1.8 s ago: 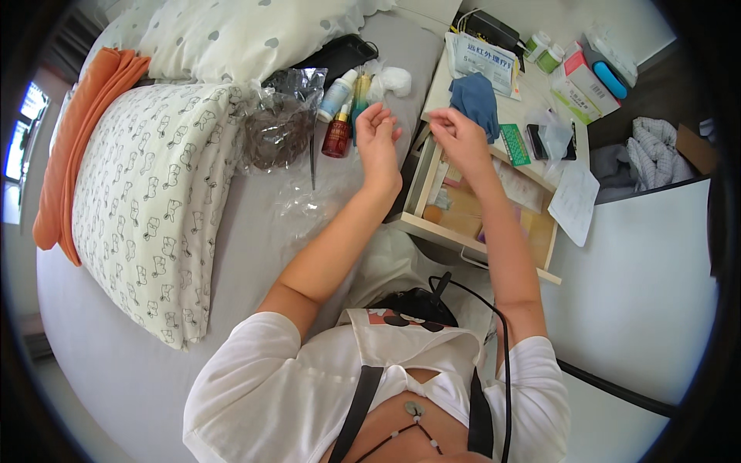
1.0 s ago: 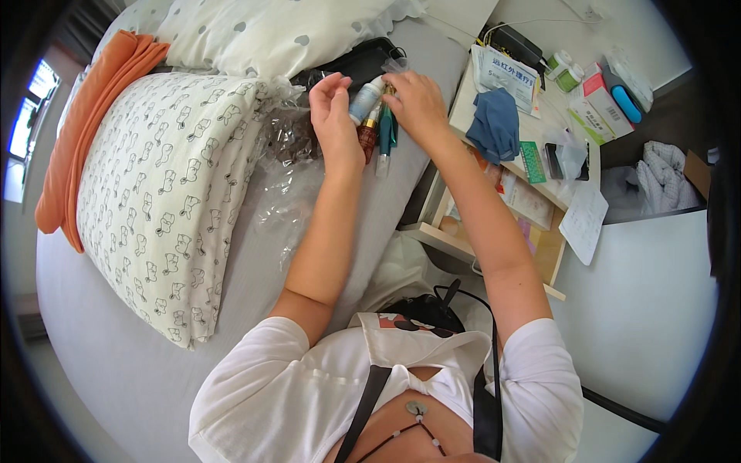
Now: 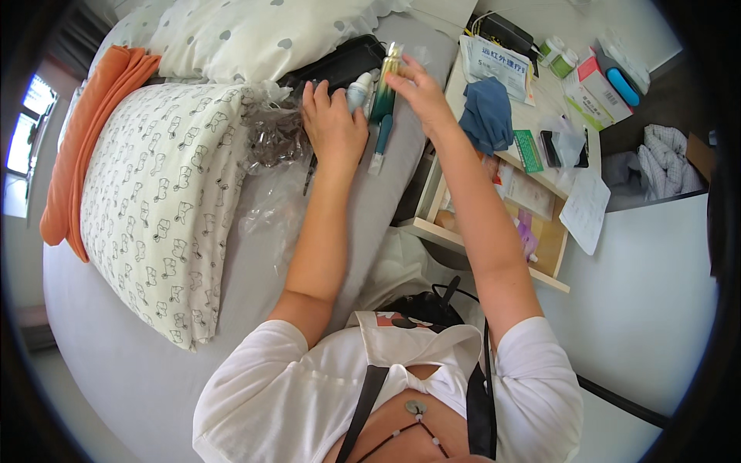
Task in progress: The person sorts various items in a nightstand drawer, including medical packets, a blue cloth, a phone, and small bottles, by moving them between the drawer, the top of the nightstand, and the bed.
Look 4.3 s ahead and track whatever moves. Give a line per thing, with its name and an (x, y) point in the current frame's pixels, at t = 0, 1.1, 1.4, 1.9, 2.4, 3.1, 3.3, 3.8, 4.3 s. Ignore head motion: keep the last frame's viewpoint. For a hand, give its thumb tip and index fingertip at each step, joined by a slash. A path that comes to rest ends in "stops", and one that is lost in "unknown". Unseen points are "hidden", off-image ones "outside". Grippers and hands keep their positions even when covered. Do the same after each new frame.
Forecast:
green and gold gradient bottle: (386, 86) (474, 202) stops
light blue bottle with white cap: (358, 93) (353, 95) (361, 87) (427, 92) (497, 148) (503, 147) (510, 150) (489, 202) (475, 197)
left hand: (358, 108)/(341, 91) (351, 107)/(327, 95) (358, 104)/(335, 91) (416, 117)/(397, 92) (474, 169)/(475, 138) (470, 174)/(483, 165) (473, 183)/(488, 181) (448, 141)/(451, 132) (362, 94)/(363, 83)
right hand: (388, 76)/(389, 75) (462, 194)/(463, 186) (475, 189)/(473, 181) (479, 162)/(469, 148) (509, 147)/(501, 132) (519, 139)/(503, 119) (524, 142)/(507, 119) (481, 200)/(487, 187) (481, 191)/(483, 189)

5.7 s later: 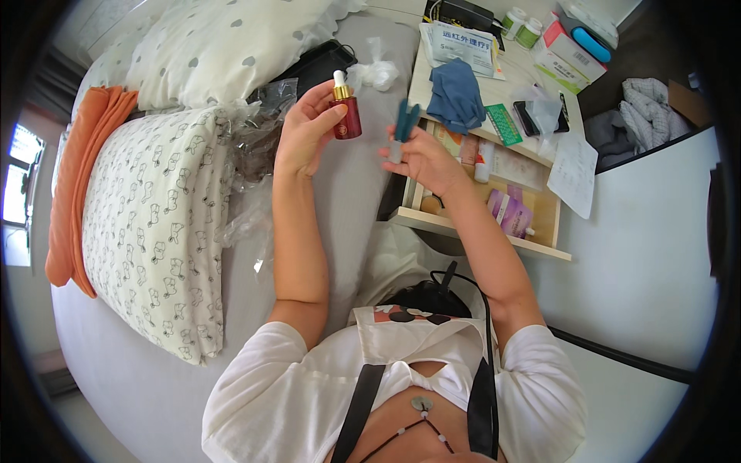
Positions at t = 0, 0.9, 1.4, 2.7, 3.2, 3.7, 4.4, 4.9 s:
red dropper bottle: (345, 112) (478, 180) (448, 207) stops
teal-handled tool with clear tip: (403, 127) (513, 169) (462, 196) stops
black rectangular tray: (313, 68) (313, 68) (313, 68) (313, 68) (313, 68) (304, 76) (316, 75) (296, 50)
white knotted plastic bundle: (379, 74) (379, 74) (379, 74) (379, 74) (379, 74) (379, 74) (379, 74) (399, 107)
black hair tint brush: (306, 148) (306, 148) (306, 148) (306, 148) (306, 148) (298, 158) (326, 178) (316, 160)
black USB cable: (348, 52) (348, 52) (348, 52) (348, 52) (348, 52) (348, 52) (356, 117) (336, 124)
left hand: (344, 108)/(340, 83) (413, 119)/(412, 105) (394, 110)/(397, 100) (391, 109)/(394, 99) (305, 109)/(309, 99) (268, 115)/(269, 100) (291, 112)/(287, 108) (289, 100)/(285, 94)
right hand: (401, 143)/(389, 130) (485, 169)/(482, 166) (453, 208)/(453, 199) (480, 197)/(477, 202) (395, 145)/(390, 142) (326, 166)/(304, 165) (355, 177)/(330, 168) (402, 133)/(403, 93)

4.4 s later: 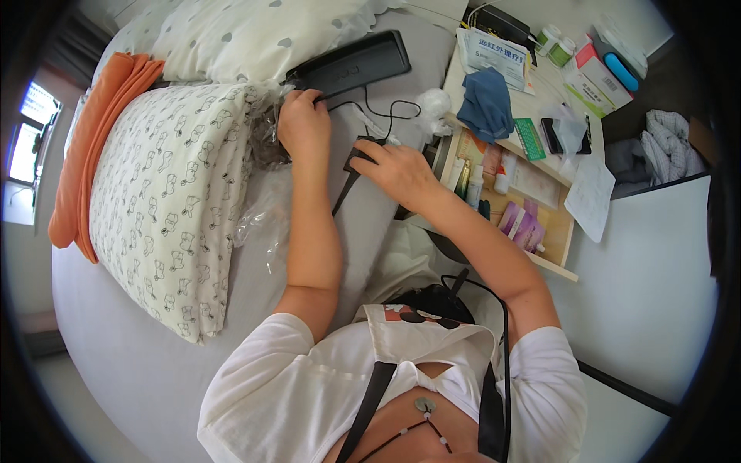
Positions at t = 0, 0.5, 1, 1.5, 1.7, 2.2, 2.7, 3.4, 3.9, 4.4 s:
black rectangular tray: (348, 66) (332, 38) (377, 69) (360, 83) (360, 88) (371, 95) (376, 94) (372, 91) stops
white knotted plastic bundle: (433, 106) (429, 108) (466, 93) (379, 72) (361, 86) (364, 91) (364, 89) stops
slim white wrapped packet: (370, 125) (370, 125) (370, 125) (370, 125) (370, 125) (370, 125) (387, 135) (387, 101) stops
black hair tint brush: (354, 169) (349, 150) (349, 150) (349, 150) (349, 150) (349, 150) (349, 150) (349, 150) (346, 159) (367, 104)
black USB cable: (388, 112) (372, 117) stops
left hand: (320, 100)/(317, 95) (320, 87)/(316, 81) (351, 93)/(348, 80) (352, 103)/(337, 70) (352, 106)/(342, 68) (351, 111)/(356, 93) (350, 109)/(349, 93) (337, 104)/(338, 80) (319, 91)/(327, 71) (316, 91)/(322, 71)
right hand: (378, 172)/(354, 160) (429, 134)/(435, 95) (466, 101)/(472, 87) (392, 75)/(399, 60) (378, 92)/(376, 78) (411, 104)/(414, 100) (409, 139)/(412, 134) (418, 104)/(410, 91) (364, 183)/(345, 178) (421, 110)/(420, 99)

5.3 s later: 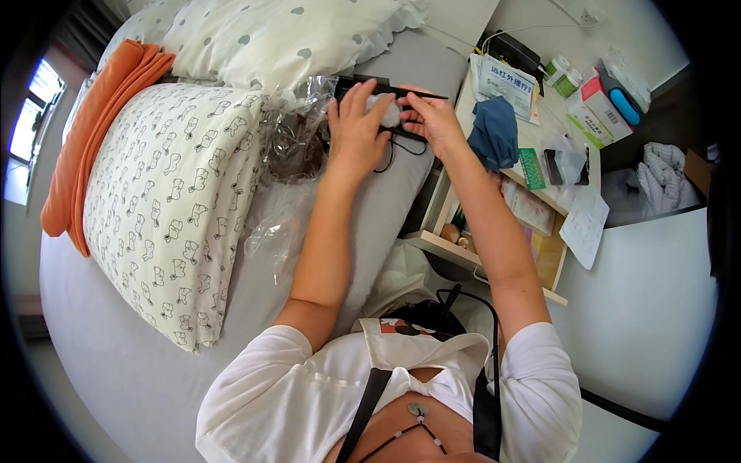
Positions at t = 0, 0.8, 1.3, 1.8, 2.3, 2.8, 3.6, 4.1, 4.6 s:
black rectangular tray: (383, 109) (383, 112) (389, 110) (391, 116) (435, 143) (519, 234) (502, 202) (527, 211) (528, 207)
white knotted plastic bundle: (386, 110) (369, 104) (373, 98) (376, 100) (456, 144) (562, 212) stops
black hair tint brush: (391, 89) (394, 96) (406, 111) (406, 111) (406, 111) hidden hidden hidden hidden
left hand: (385, 131)/(389, 99) (353, 111)/(352, 103) (367, 112)/(370, 106) (371, 110)/(372, 106) (423, 145)/(425, 131) (422, 127)/(422, 125) (429, 132)/(428, 128) (426, 135)/(426, 130) (429, 138)/(429, 133)
right hand: (411, 93)/(402, 88) (423, 106)/(417, 101) (429, 112)/(429, 97) (442, 130)/(450, 116) (483, 168)/(475, 156) (547, 265)/(543, 256) (514, 224)/(513, 216) (551, 223)/(551, 220) (523, 222)/(525, 214)

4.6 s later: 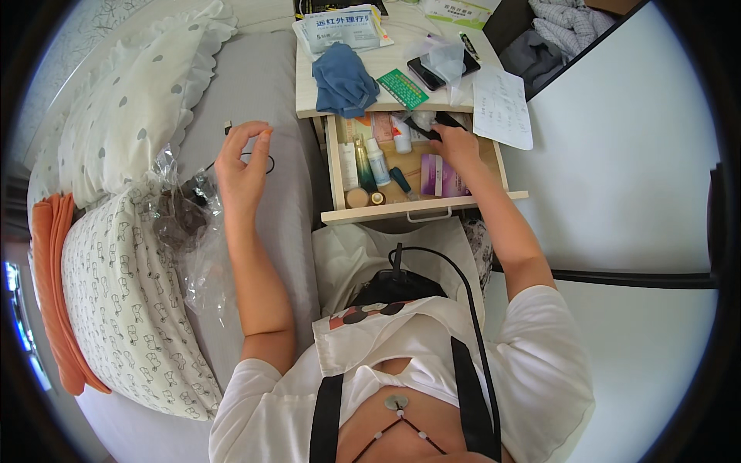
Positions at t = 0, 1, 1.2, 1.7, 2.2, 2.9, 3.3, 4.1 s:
white tube with red label: (401, 133) (401, 133) (401, 133) (399, 125) (387, 125) (395, 132) (388, 131) (388, 131)
left hand: (265, 134)/(265, 129) (269, 135)/(268, 131) (265, 135)/(265, 131) (269, 133)/(268, 128) (269, 134)/(269, 130) (277, 137)/(276, 131) (279, 136)/(279, 132) (295, 154)/(291, 145)
right hand: (438, 142)/(436, 132) (455, 125)/(454, 118) (456, 129)/(456, 116) (392, 140)/(414, 134) (383, 135)/(403, 120) (402, 135)/(412, 133) (423, 139)/(423, 134) (390, 114)/(387, 103)

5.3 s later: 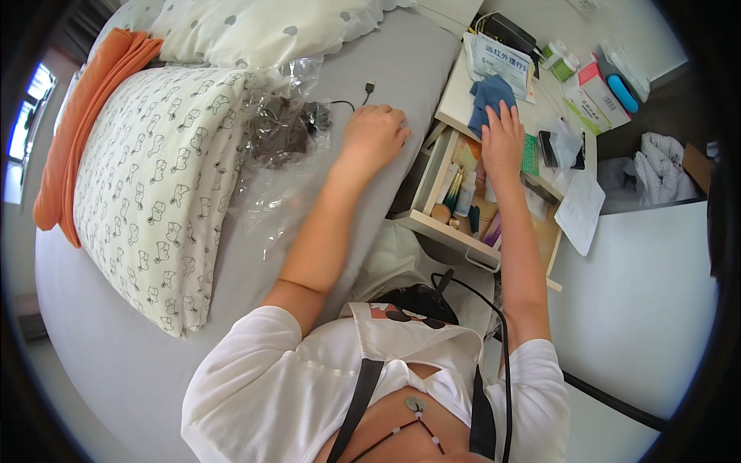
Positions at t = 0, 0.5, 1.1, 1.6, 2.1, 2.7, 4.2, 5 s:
brown hairpiece in clear bag: (278, 127) (278, 127) (325, 74) (370, 74) (373, 97) (418, 149) (460, 228) (475, 154)
left hand: (405, 129)/(401, 121) (390, 110)/(388, 97) (359, 96)/(358, 94) (357, 92)/(353, 83) (348, 73)/(340, 67) (403, 96)/(414, 92) (466, 196)/(475, 188) (431, 125)/(434, 121)
right hand: (486, 127)/(490, 109) (336, 79)/(325, 66) (399, 78)/(394, 71) (401, 74)/(404, 75) (393, 90)/(395, 85) (453, 131)/(438, 118) (492, 229)/(483, 226) (477, 157)/(473, 163)

